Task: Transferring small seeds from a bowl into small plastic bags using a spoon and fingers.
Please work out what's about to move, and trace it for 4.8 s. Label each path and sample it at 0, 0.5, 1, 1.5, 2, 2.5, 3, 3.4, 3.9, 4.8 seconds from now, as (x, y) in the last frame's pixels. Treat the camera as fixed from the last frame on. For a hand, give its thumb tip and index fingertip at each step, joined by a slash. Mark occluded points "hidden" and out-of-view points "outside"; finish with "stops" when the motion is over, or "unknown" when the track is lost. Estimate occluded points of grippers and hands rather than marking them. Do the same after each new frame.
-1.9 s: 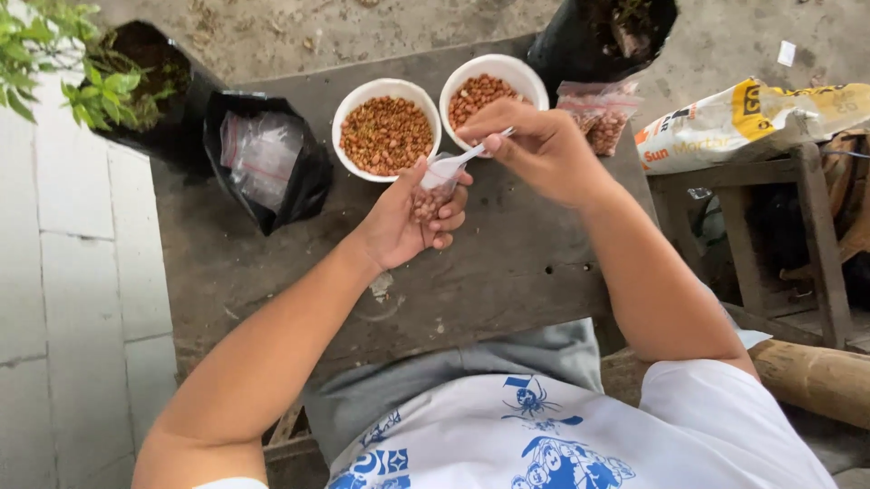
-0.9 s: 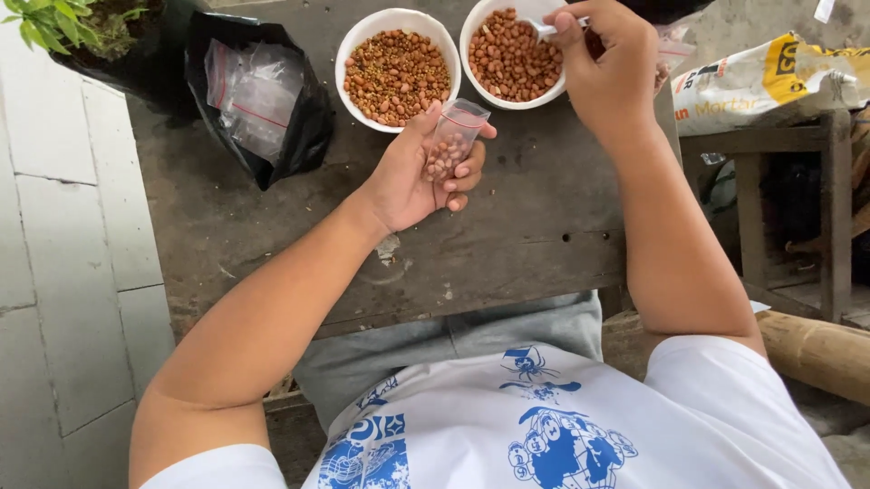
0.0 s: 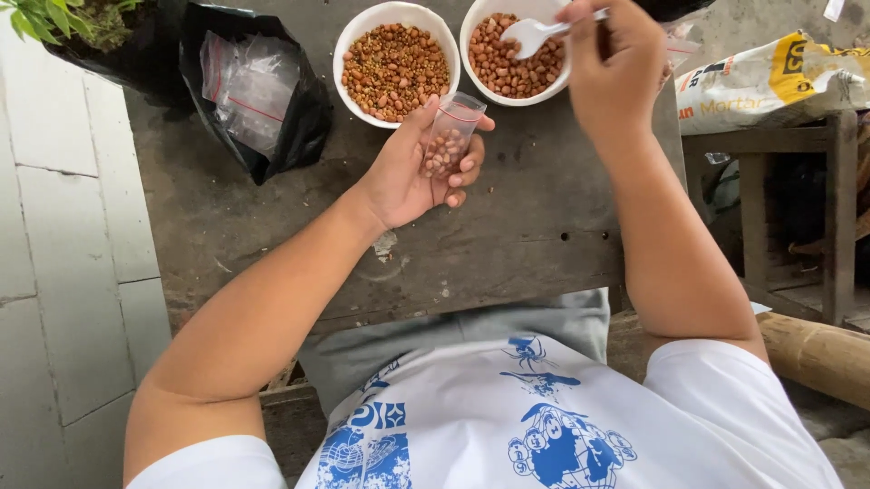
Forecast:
white plastic spoon: (551, 30) (563, 20) (492, 85) (586, 25) (566, 33) (579, 19) (488, 97) (490, 119) (564, 21) (578, 18)
left hand: (441, 101)/(490, 132) (441, 103)/(489, 133) (439, 100)/(490, 129) (439, 99)/(488, 129) (438, 97)/(488, 129) (440, 97)/(488, 129) (445, 101)/(494, 134) (440, 104)/(482, 159) (438, 103)/(490, 136) (442, 111)/(487, 140)
right hand: (576, 4)/(560, 17) outside/(585, 11) (532, 56)/(503, 61) outside/(607, 8) outside/(575, 24) outside/(598, 9) (513, 65)/(499, 81) (511, 111)/(497, 92) outside outside/(623, 42)

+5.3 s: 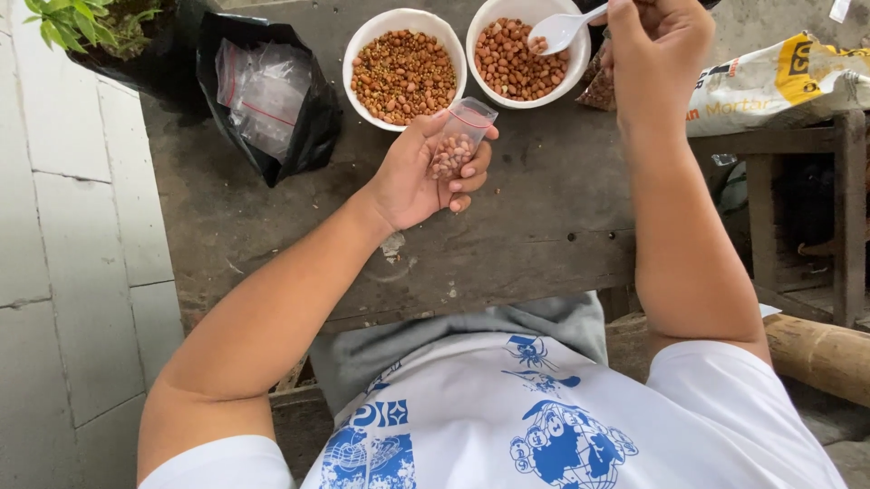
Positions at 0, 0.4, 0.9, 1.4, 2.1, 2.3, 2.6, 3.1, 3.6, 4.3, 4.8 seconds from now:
white plastic spoon: (580, 19) (509, 75) (503, 84) (535, 52) (572, 19) (547, 34) (500, 85) (491, 102) (583, 11) (570, 23) (512, 68)
right hand: outside/(601, 22) (540, 46)/(529, 47) (532, 72)/(526, 59) (542, 39)/(539, 44) outside/(605, 37) (582, 15)/(570, 14) (529, 64)/(519, 59) (518, 89)/(500, 79) outside/(606, 15) (601, 2)/(594, 37) (542, 45)/(536, 36)

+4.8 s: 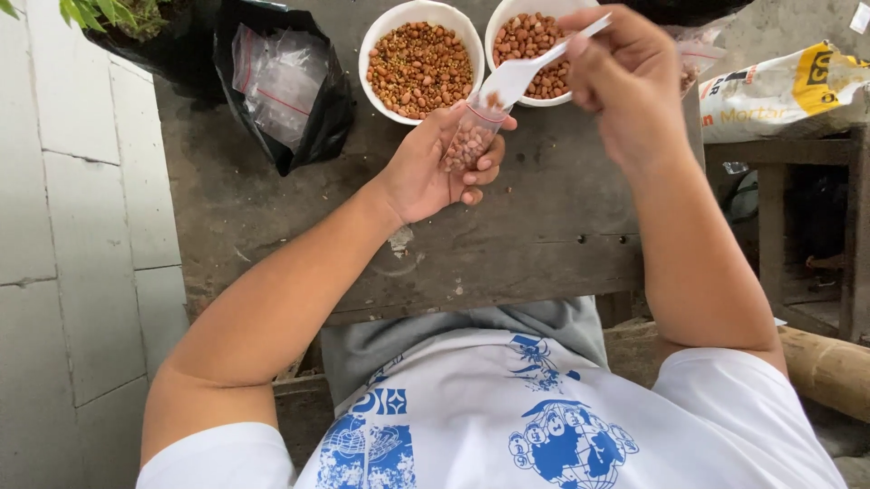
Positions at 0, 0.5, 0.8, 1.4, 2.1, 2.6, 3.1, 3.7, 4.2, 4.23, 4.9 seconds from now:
white plastic spoon: (536, 64) (532, 68) (596, 21) (597, 18) (600, 14) (525, 81) (517, 95) (519, 89) (525, 84) (529, 79) (570, 40)
right hand: (568, 41)/(563, 31) (567, 52)/(558, 35) (624, 10)/(606, 5) outside outside (553, 54)/(545, 51) (543, 75)/(529, 71) (545, 67)/(533, 63) (554, 67)/(545, 58) (562, 59)/(552, 51) (586, 27)/(571, 30)

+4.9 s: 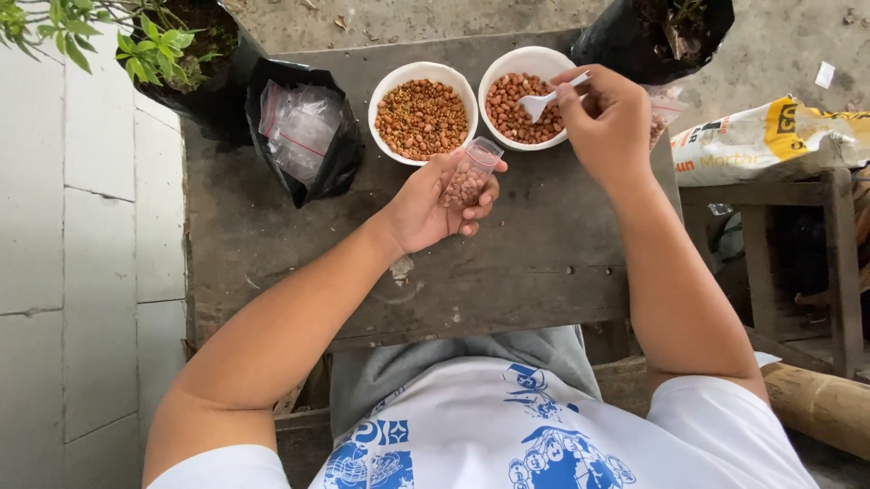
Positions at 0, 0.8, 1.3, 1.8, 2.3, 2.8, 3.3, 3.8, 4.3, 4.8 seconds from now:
white plastic spoon: (551, 96) (561, 86) (562, 85) (565, 84) (535, 108) (506, 137) (507, 141) (506, 141) (505, 144) (527, 113)
left hand: (466, 148)/(504, 173) (464, 149)/(505, 172) (464, 150)/(503, 172) (465, 149)/(504, 173) (466, 149)/(504, 174) (465, 151)/(506, 175) (466, 151)/(506, 173) (468, 151)/(504, 173) (460, 147)/(487, 186) (466, 154)/(502, 174)
right hand: (564, 86)/(551, 88) (589, 69)/(575, 71) (589, 70)/(575, 72) (596, 67)/(583, 66) (559, 89)/(550, 85) (526, 117)/(517, 115) (527, 128)/(516, 115) (525, 130)/(515, 124) (520, 131)/(513, 114) (562, 99)/(552, 87)

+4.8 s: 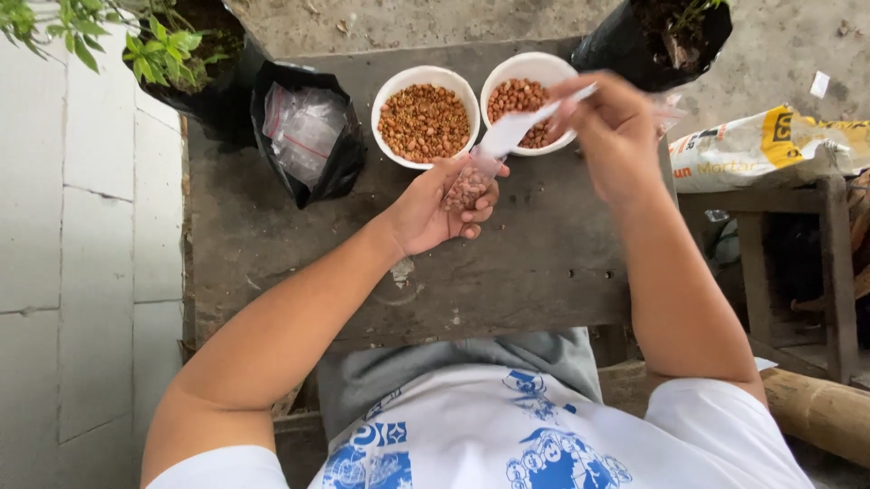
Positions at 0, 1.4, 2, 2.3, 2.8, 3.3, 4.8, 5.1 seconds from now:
white plastic spoon: (530, 118) (525, 122) (514, 146) (551, 98) (547, 105) (575, 87) (549, 108) (567, 96)
right hand: (564, 104)/(554, 93) (551, 102)/(545, 102) (531, 135)/(522, 123) (583, 82)/(570, 77) (567, 86)/(553, 101) (608, 66)/(588, 76) (564, 88)/(554, 100) (591, 73)/(577, 85)

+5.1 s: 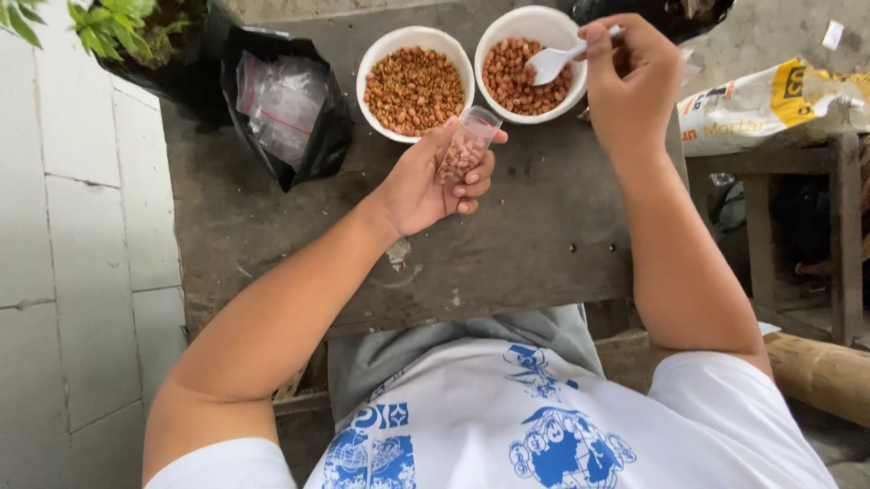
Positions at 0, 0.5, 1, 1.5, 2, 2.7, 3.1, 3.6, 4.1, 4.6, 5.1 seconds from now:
white plastic spoon: (570, 53) (564, 53) (508, 106) (573, 42) (560, 55) (541, 64) (508, 104) (546, 67) (548, 67) (579, 42) (545, 65)
right hand: (596, 25)/(580, 40) (604, 15)/(584, 35) (543, 89)/(524, 92) (605, 28)/(588, 28) (582, 33)/(572, 42) (583, 35)/(564, 47) (547, 79)/(523, 76) (595, 38)/(569, 48) (564, 44)/(558, 53) (616, 13)/(595, 27) (584, 32)/(566, 49)

